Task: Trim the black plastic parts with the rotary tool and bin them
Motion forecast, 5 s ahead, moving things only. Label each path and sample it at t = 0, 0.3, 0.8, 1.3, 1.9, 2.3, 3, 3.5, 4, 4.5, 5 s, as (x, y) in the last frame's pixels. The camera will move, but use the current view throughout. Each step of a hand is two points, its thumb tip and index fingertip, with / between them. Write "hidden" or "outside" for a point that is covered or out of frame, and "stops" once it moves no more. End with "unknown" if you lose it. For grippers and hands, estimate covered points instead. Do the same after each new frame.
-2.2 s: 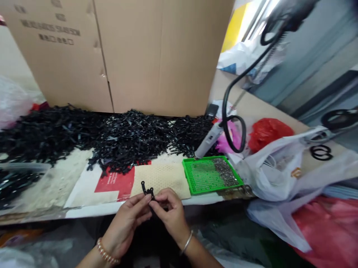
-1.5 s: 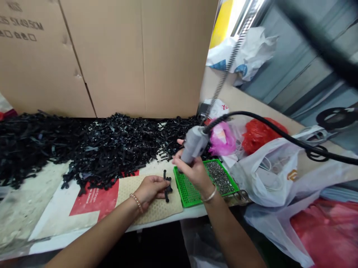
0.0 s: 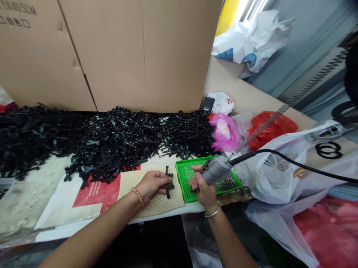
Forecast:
grey corded rotary tool: (213, 172) (215, 154) (197, 149) (196, 149) (197, 151) (197, 151) (188, 150) (219, 163) (215, 175) (215, 175) (223, 172)
right hand: (197, 172)/(195, 168) (202, 152)/(196, 148) (186, 148)/(183, 147) (184, 149)/(181, 148) (183, 150)/(181, 149) (183, 151)/(180, 149) (175, 153)/(174, 154) (198, 161)/(195, 158) (198, 174)/(196, 171) (197, 174)/(195, 171) (202, 170)/(199, 165)

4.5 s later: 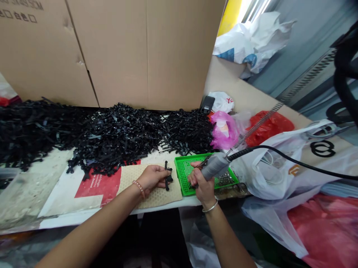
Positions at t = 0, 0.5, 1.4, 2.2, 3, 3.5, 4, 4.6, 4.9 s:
grey corded rotary tool: (213, 167) (221, 164) (200, 154) (202, 155) (202, 157) (193, 155) (218, 156) (214, 167) (213, 169)
left hand: (175, 172)/(167, 175) (175, 171)/(167, 175) (175, 170)/(168, 175) (175, 170)/(168, 176) (175, 170)/(167, 175) (175, 170)/(166, 176) (175, 173)/(169, 175) (173, 179)/(170, 177) (174, 179)/(169, 177)
right hand: (195, 168)/(194, 166) (200, 164)/(198, 159) (183, 155)/(180, 153) (184, 156)/(181, 154) (183, 158)/(180, 156) (174, 163)/(172, 162) (198, 158)/(196, 156) (197, 169)/(194, 167) (195, 170)/(193, 167)

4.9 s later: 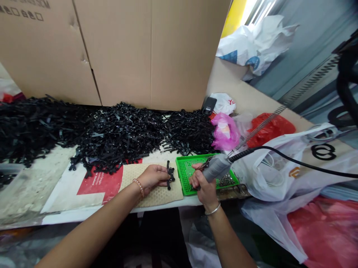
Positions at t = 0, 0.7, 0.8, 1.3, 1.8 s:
grey corded rotary tool: (214, 169) (210, 151) (204, 147) (201, 147) (201, 149)
right hand: (196, 170)/(194, 167) (195, 150)/(190, 148) (188, 147)/(184, 147) (185, 148)/(182, 147) (184, 149)/(181, 148)

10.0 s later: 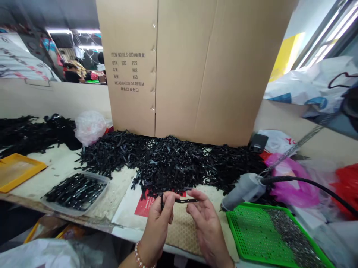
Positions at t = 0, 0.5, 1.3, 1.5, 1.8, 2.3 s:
black plastic strip: (162, 202) (178, 209) (187, 207) (192, 208) (192, 209) (191, 211)
black plastic link piece: (186, 200) (194, 212) (192, 201) (197, 215) (189, 207) (189, 211)
left hand: (175, 197)/(179, 199) (169, 195)/(173, 181) (189, 210)/(190, 214) (194, 211)/(193, 222) (194, 212)/(192, 226) (192, 213)/(188, 228)
right hand: (189, 206)/(189, 195) (187, 211)/(182, 207) (198, 210)/(192, 195) (196, 219)/(194, 216) (198, 222)/(192, 215) (199, 227)/(191, 220)

